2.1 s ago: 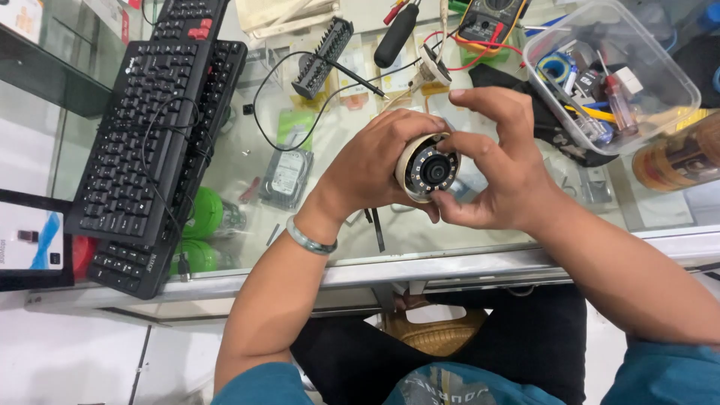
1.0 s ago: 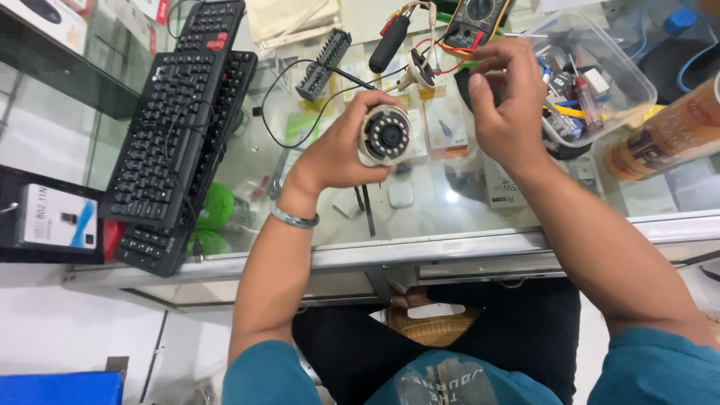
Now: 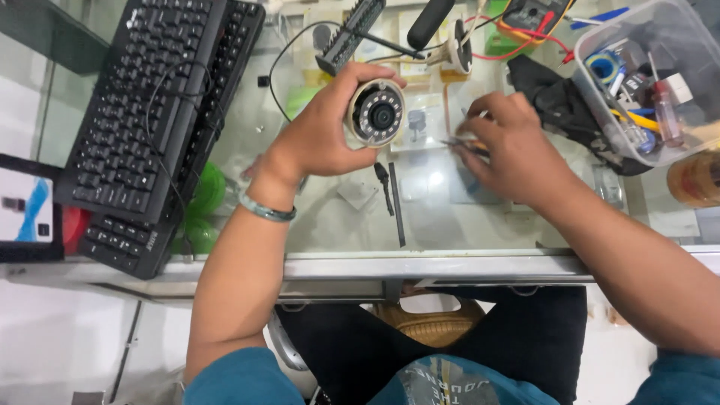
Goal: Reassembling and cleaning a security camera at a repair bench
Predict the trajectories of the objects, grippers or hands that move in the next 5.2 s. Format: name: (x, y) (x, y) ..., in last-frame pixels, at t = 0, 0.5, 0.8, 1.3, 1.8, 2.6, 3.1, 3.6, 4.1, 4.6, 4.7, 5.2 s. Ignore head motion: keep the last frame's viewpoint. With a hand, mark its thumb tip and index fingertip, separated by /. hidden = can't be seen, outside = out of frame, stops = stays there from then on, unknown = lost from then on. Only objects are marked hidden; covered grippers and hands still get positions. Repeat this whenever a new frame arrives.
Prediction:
cream security camera body: (376, 113) (372, 117) (362, 100) (350, 86) (311, 42) (325, 54) (335, 65) (382, 95) (367, 101) (384, 113) (383, 113) (386, 107)
black round lens cover: hidden hidden hidden hidden hidden hidden (643, 49) (607, 39) (606, 47) (560, 53) (551, 57) (539, 68)
clear plastic tool box: (652, 84) (652, 84) (652, 84) (652, 84) (652, 84) (590, 80) (502, 99) (495, 101) stops
short black cable plug: (385, 183) (385, 185) (393, 169) stops
left hand: (382, 144)/(393, 76) (371, 150)/(390, 81) (377, 141)/(376, 62) (369, 128)/(359, 44) (340, 76)/(299, 0) (347, 82)/(312, 6) (356, 101)/(326, 16) (395, 139)/(389, 57) (379, 144)/(380, 62) (393, 154)/(404, 80) (391, 152)/(402, 81) (386, 141)/(406, 75)
right hand: (455, 148)/(462, 131) (401, 182)/(384, 193) (450, 172)/(409, 180) (436, 163)/(415, 168) (416, 192)/(395, 179) (532, 106)/(529, 104) (463, 131)/(464, 136) (597, 30)/(632, 5) (588, 58)/(623, 25) (529, 69)/(571, 11) (522, 77)/(560, 15) (504, 89)/(545, 22)

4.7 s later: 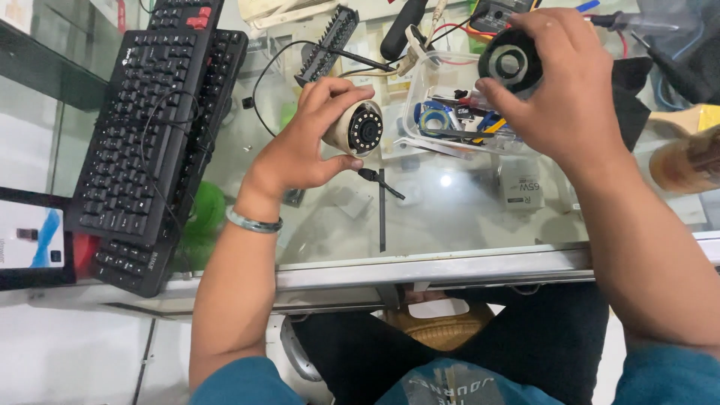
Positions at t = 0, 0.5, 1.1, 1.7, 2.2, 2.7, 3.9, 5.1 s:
cream security camera body: (356, 127) (356, 122) (281, 79) (203, 59) (185, 76) (188, 76) (203, 83) (204, 82)
black round lens cover: (511, 62) (499, 73) (510, 69) (510, 71) (504, 75) (500, 77) (496, 81) (426, 123)
left hand: (367, 163)/(371, 96) (361, 154)/(374, 90) (270, 94)/(247, 28) (180, 66)/(108, 26) (156, 75)/(73, 55) (164, 77)/(58, 48) (198, 79)/(84, 44) (379, 106)/(423, 84)
right hand: (487, 83)/(513, 22) (471, 95)/(499, 30) (494, 84)/(514, 28) (491, 84)/(509, 30) (485, 90)/(501, 34) (479, 94)/(499, 35) (471, 100)/(493, 40) (414, 160)/(439, 91)

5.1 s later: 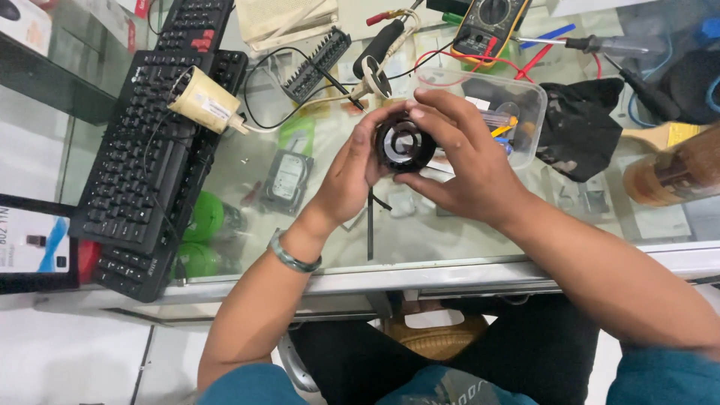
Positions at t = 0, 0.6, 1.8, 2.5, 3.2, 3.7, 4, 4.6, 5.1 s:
black round lens cover: (405, 143) (334, 115) (348, 144) (330, 127) (355, 141) (357, 140) stops
orange spray can: (675, 171) (675, 171) (663, 170) (470, 184) (382, 177) (377, 175) (373, 174) (362, 159) (382, 150)
black cloth: (579, 126) (565, 133) (408, 134) stops
left hand: (362, 127)/(404, 107) (297, 93)/(350, 75) (314, 109)/(379, 120) (291, 100)/(351, 98) (323, 107)/(379, 112) (325, 106)/(380, 115) (327, 105)/(381, 114) stops
right hand: (396, 176)/(415, 114) (571, 96)/(576, 67) (717, 106)/(707, 120) (456, 187)/(493, 79) (402, 194)/(367, 140) (398, 192)/(361, 137) (399, 187)/(358, 138) (397, 170)/(351, 127) (415, 173)/(371, 123)

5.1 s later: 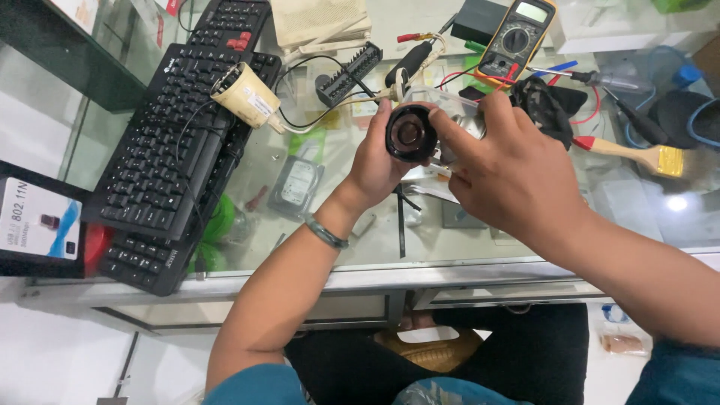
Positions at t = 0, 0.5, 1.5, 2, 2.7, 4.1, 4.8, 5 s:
black round lens cover: (411, 133) (409, 122) (397, 128) (411, 137) (430, 139) (432, 151) (424, 145) (421, 145)
orange spray can: (461, 137) (558, 127) (673, 172) stops
black cloth: (547, 108) (547, 108) (547, 108) (536, 117) (423, 193) (444, 194) (483, 172) (496, 156)
left hand: (387, 99)/(433, 111) (375, 95)/(428, 96) (370, 96)/(419, 106) (383, 101)/(438, 116) (405, 119)/(445, 124) (409, 117)/(446, 134) (401, 108)/(448, 119) (398, 108)/(447, 122)
right hand: (468, 168)/(438, 116) (528, 115)/(585, 19) (695, 167)/outside (555, 112)/(581, 129) (436, 171)/(436, 160) (461, 166)/(427, 171) (493, 147)/(466, 166) (495, 138)/(476, 151)

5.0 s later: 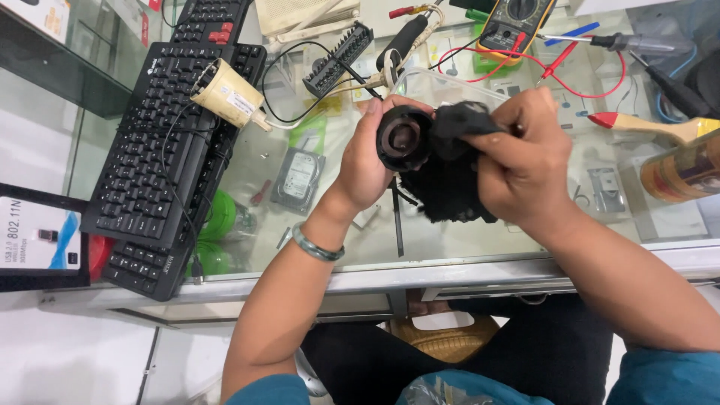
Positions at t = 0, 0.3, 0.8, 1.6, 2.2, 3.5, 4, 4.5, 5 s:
black round lens cover: (403, 138) (413, 142) (424, 146) (409, 136) (410, 138) (416, 143) (418, 148) (393, 130) (412, 136)
black cloth: (452, 166) (432, 169) (426, 172) (426, 170) (419, 175) (436, 196) (438, 212) (472, 165) (444, 194)
left hand: (374, 100)/(431, 111) (378, 108)/(426, 114) (395, 116)/(438, 122) (370, 123)/(419, 107) (375, 124)/(418, 113) (387, 115)/(427, 120) (381, 161)/(424, 119) (342, 115)/(404, 97) (373, 116)/(428, 107)
right hand: (485, 126)/(464, 143) (463, 153)/(437, 152) (428, 170)/(436, 184) (439, 169)/(414, 165) (435, 177)/(399, 168) (443, 154)/(416, 147) (426, 186)/(411, 160) (518, 132)/(500, 101) (452, 156)/(427, 145)

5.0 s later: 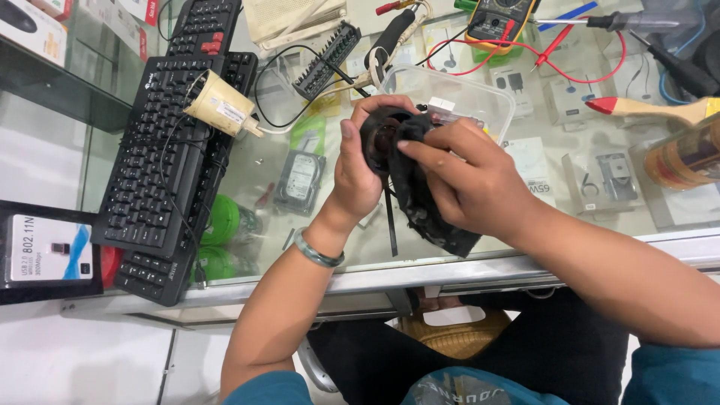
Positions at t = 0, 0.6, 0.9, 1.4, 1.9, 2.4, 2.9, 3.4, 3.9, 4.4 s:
black round lens cover: (387, 139) (394, 142) (387, 139) (393, 138) (396, 145) (406, 145) (395, 164) (394, 154) stops
black cloth: (425, 196) (414, 197) (421, 207) (430, 174) (422, 186) (419, 199) (409, 207) (420, 194) (459, 164) (428, 189)
left hand: (344, 123)/(404, 109) (361, 113)/(402, 119) (351, 124)/(396, 110) (349, 126)/(399, 103) (361, 128)/(406, 114) (376, 131)/(421, 130) (376, 121)/(420, 129) (369, 110)/(416, 123) (362, 108)/(413, 130) (361, 110)/(414, 129)
right hand: (431, 157)/(404, 148) (411, 159)/(397, 144) (417, 183)/(388, 141) (457, 133)/(436, 111) (420, 153)/(407, 128) (406, 171)/(403, 166) (403, 181)/(401, 187) (451, 151)/(437, 151) (483, 106)/(484, 99) (418, 162)/(409, 157)

